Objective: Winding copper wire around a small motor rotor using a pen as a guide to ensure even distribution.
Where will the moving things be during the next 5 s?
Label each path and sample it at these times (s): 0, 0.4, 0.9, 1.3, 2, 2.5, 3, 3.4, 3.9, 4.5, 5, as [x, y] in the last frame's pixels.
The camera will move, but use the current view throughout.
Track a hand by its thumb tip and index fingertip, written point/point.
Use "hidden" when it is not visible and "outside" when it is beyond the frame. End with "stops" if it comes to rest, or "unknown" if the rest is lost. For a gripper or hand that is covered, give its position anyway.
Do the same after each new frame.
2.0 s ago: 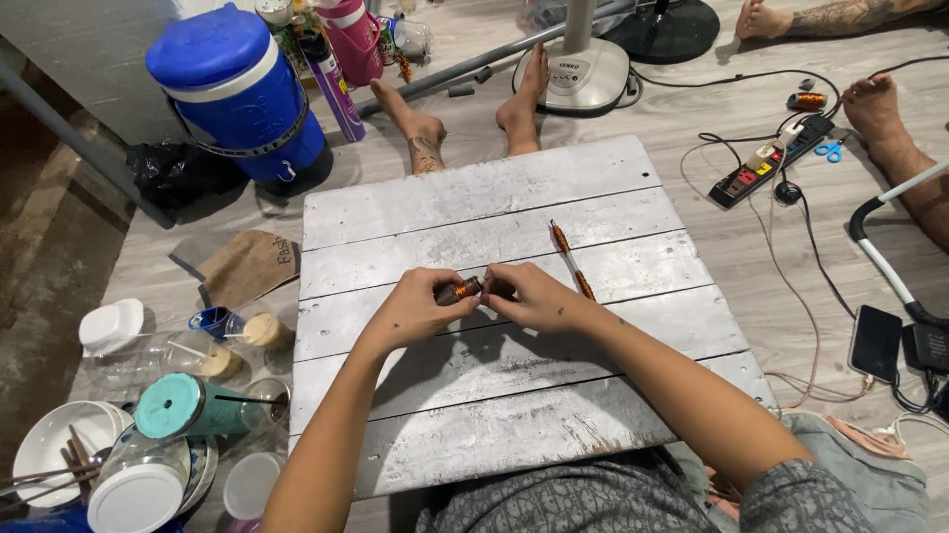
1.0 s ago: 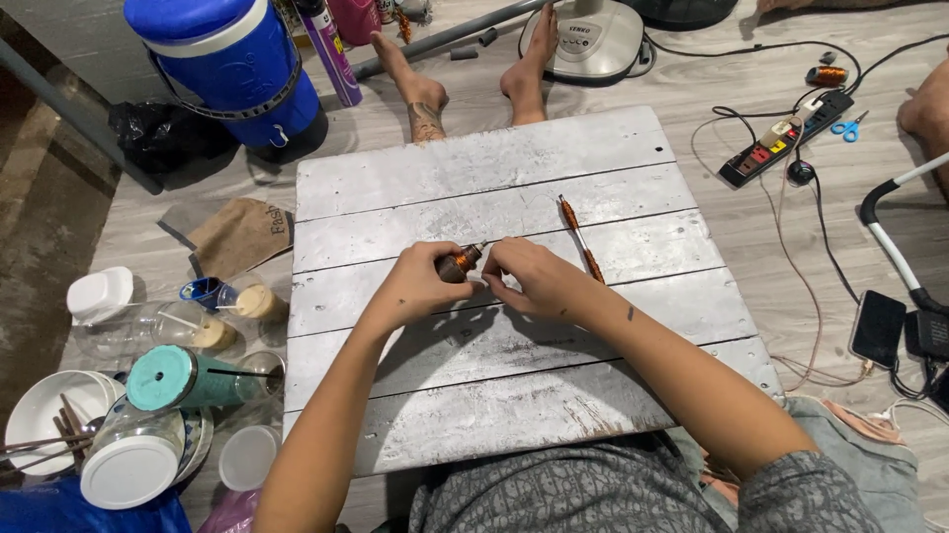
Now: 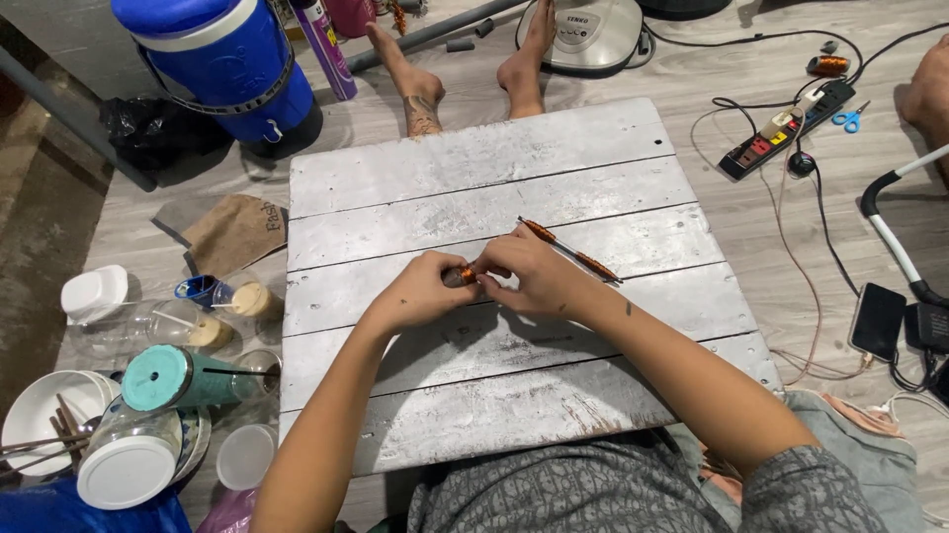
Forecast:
small motor rotor with copper windings: [460, 275] [456, 262] [471, 288] [479, 299] [455, 253] [447, 264] [470, 293] [485, 301] [455, 258] [459, 253] [453, 248]
left hand: [480, 295]/[466, 298] [476, 281]/[466, 289] [484, 306]/[472, 321] [492, 318]/[476, 321] [474, 262]/[465, 275] [442, 230]/[468, 239] [479, 302]/[470, 296] [499, 317]/[496, 307] [477, 271]/[471, 273] [483, 262]/[466, 259] [446, 227]/[453, 268]

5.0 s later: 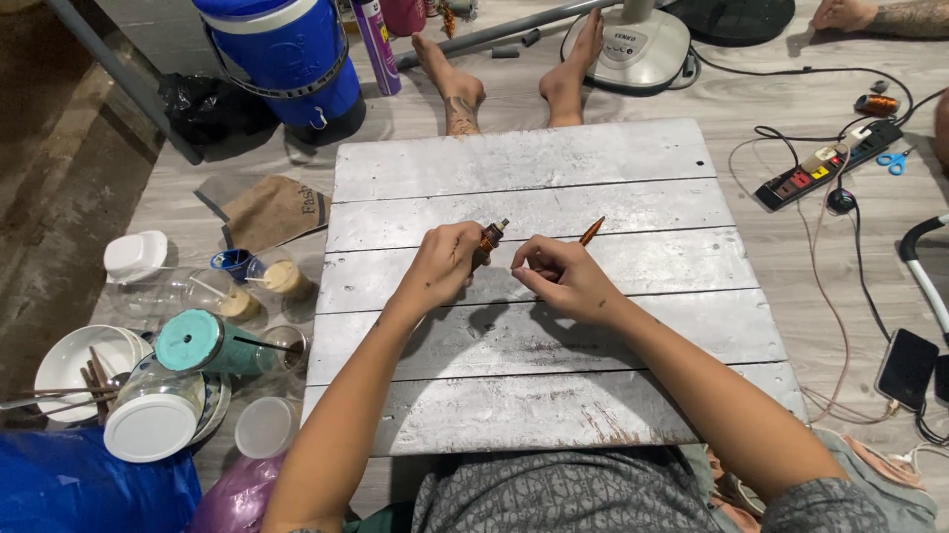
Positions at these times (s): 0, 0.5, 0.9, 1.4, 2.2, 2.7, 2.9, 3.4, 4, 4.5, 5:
small motor rotor with copper windings: [486, 243] [489, 275] [513, 318] [500, 280] [483, 246] [466, 234] [443, 221] [396, 200] [397, 207] [383, 204] [379, 207]
orange and silver pen: [587, 235] [587, 235] [587, 235] [587, 235] [587, 235] [547, 266] [544, 254] [577, 243] [576, 260] [590, 240] [604, 210]
left hand: [482, 222]/[484, 263] [487, 278]/[490, 240] [504, 330]/[502, 293] [511, 295]/[502, 274] [499, 263]/[498, 265] [479, 252]/[477, 258] [463, 235]/[458, 243] [414, 210]/[414, 215] [413, 207]/[411, 214] [398, 197]/[397, 205] [390, 193]/[392, 203]
right hand: [520, 273]/[515, 271] [521, 273]/[519, 272] [523, 295]/[521, 296] [522, 291]/[523, 289] [516, 295]/[515, 287] [532, 269]/[525, 261] [544, 251]/[529, 241] [558, 235]/[547, 208] [561, 256]/[563, 244] [574, 232]/[585, 220] [587, 205]/[604, 195]

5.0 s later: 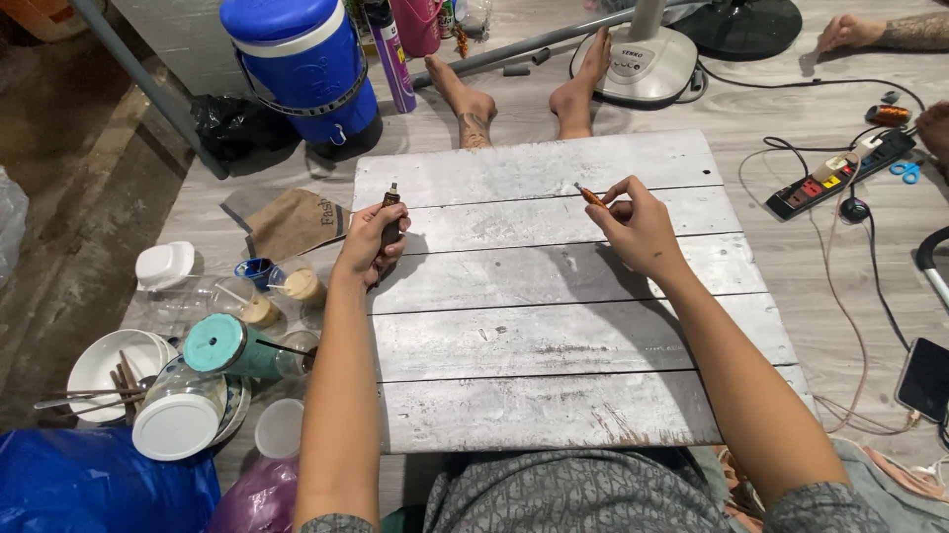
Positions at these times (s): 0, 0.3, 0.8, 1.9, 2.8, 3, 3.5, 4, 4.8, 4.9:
small motor rotor with copper windings: [390, 216] [375, 219] [385, 218] [387, 215] [487, 256] [494, 256] [506, 282] [509, 283] [490, 269] [488, 265]
orange and silver pen: [602, 204] [608, 240] [649, 226] [670, 202] [607, 226] [634, 257] stops
left hand: [400, 203]/[402, 212] [382, 196]/[385, 205] [392, 203]/[394, 212] [398, 201]/[398, 215] [503, 269]/[500, 269] [511, 270]/[503, 265] [522, 298]/[505, 293] [531, 302]/[505, 291] [504, 250]/[509, 269] [499, 241]/[506, 263]
right hand: [590, 212]/[606, 202] [598, 251]/[610, 242] [630, 238]/[639, 241] [665, 208]/[676, 205] [607, 241]/[619, 238] [566, 238]/[574, 223] [527, 275]/[526, 279] [527, 283]/[520, 278] [526, 268]/[508, 257] [526, 268]/[509, 261]

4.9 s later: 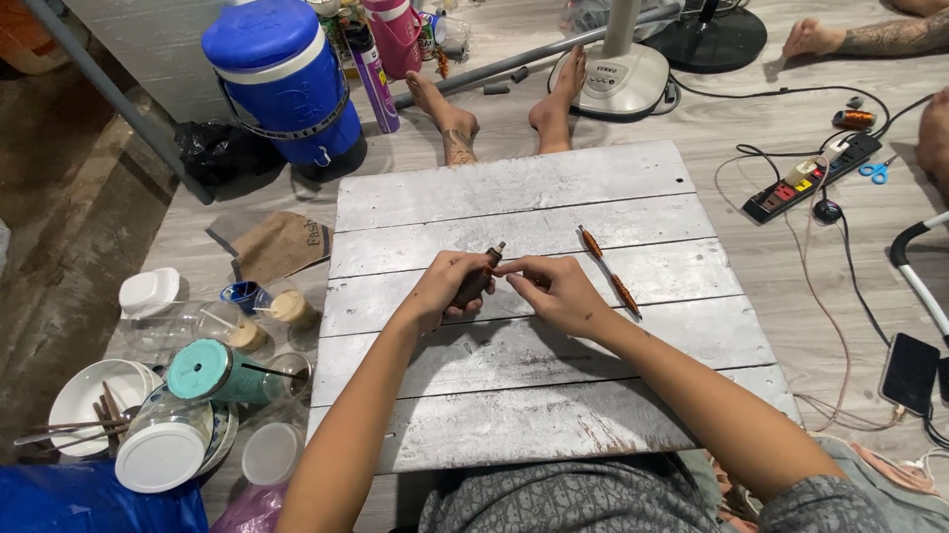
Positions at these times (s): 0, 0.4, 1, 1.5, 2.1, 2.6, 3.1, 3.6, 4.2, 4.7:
small motor rotor with copper windings: [476, 278] [474, 290] [487, 299] [468, 266] [506, 327] [492, 299] [479, 265] [501, 322] [484, 281] [481, 276]
left hand: [486, 255]/[493, 276] [487, 273]/[490, 295] [506, 313]/[505, 314] [479, 254]/[470, 230] [516, 350]/[509, 328] [506, 289]/[505, 302] [491, 271]/[482, 254] [503, 337]/[496, 306] [492, 294]/[490, 294] [494, 291]/[487, 299]
right hand: [513, 280]/[496, 274] [514, 286]/[505, 286] [505, 299]/[508, 298] [505, 297]/[507, 300] [516, 320]/[516, 324] [517, 296]/[507, 285] [512, 289]/[512, 292] [509, 303]/[509, 303] [506, 298]/[511, 297] [511, 298]/[513, 294]

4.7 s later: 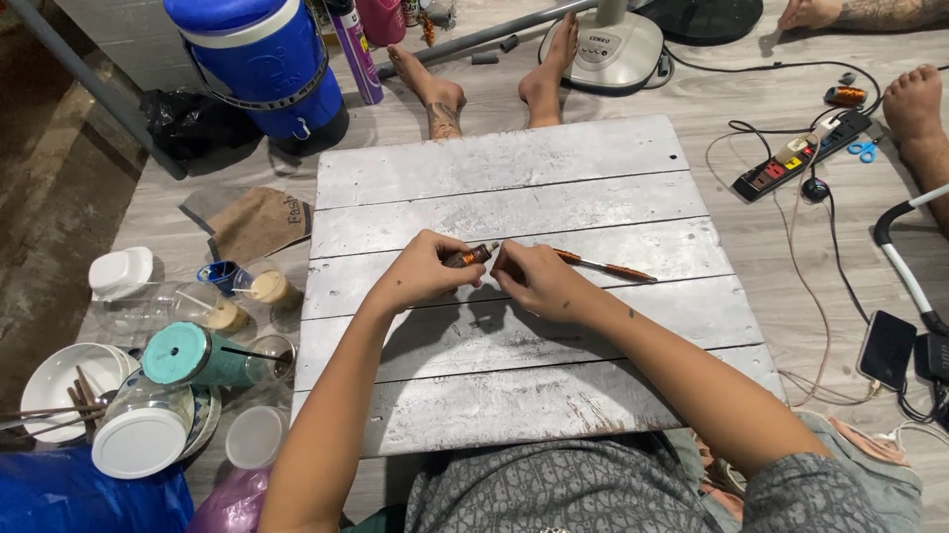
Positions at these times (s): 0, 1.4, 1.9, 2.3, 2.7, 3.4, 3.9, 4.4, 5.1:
small motor rotor with copper windings: [469, 258] [471, 262] [458, 243] [407, 218] [369, 208] [388, 217] [353, 217] [346, 217] [331, 223]
orange and silver pen: [598, 265] [598, 265] [517, 282] [521, 247] [542, 244] [563, 208] [551, 251] [556, 265] [574, 190]
left hand: [482, 273]/[475, 281] [481, 279]/[475, 278] [473, 253]/[466, 265] [423, 220]/[422, 235] [383, 206]/[385, 214] [401, 204]/[404, 218] [362, 196]/[368, 207] [355, 198]/[361, 208] [338, 197]/[345, 209]
right hand: [500, 280]/[502, 276] [489, 281]/[498, 282] [506, 289]/[507, 257] [530, 252]/[521, 238] [546, 240]/[536, 233] [566, 207]/[567, 207] [562, 253]/[569, 256] [574, 262]/[574, 267] [585, 199]/[588, 200]

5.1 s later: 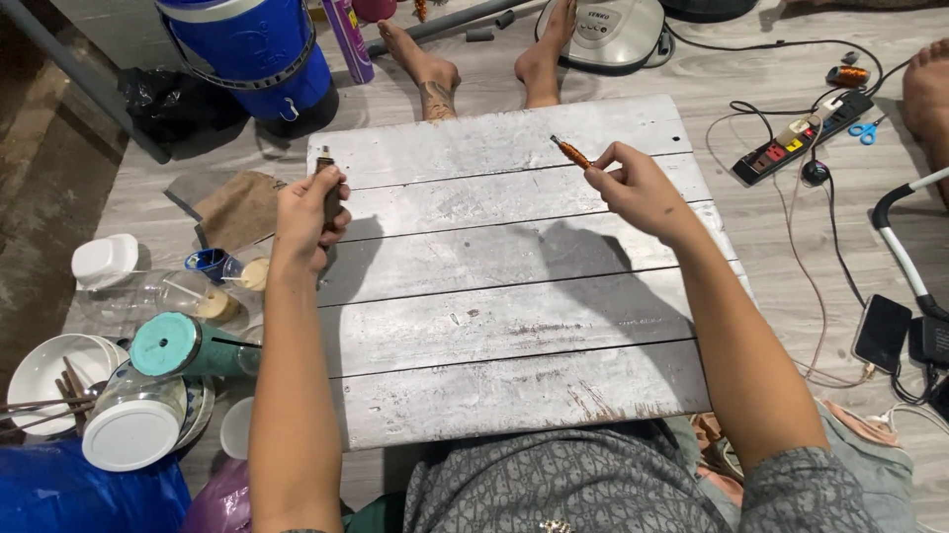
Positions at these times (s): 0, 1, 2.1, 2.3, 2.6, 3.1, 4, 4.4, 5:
small motor rotor with copper windings: [328, 194] [288, 197] [272, 190] [271, 191] [262, 187] [214, 219] [140, 215] [75, 226] [236, 193]
orange and silver pen: [586, 163] [614, 155] [615, 192] [610, 174] [620, 147] [635, 154] [666, 258] [669, 127] [618, 187]
left hand: [335, 167]/[342, 180] [287, 166]/[297, 182] [272, 166]/[283, 181] [272, 166]/[282, 182] [260, 165]/[271, 181] [201, 188]/[214, 199] [143, 192]/[151, 208] [77, 202]/[92, 223] [263, 195]/[265, 209]
right hand: [591, 176]/[593, 178] [625, 160]/[618, 186] [622, 202]/[628, 195] [616, 187]/[627, 177] [621, 156]/[632, 159] [636, 160]/[646, 169] [682, 265]/[683, 269] [674, 135]/[666, 146] [632, 204]/[627, 182]

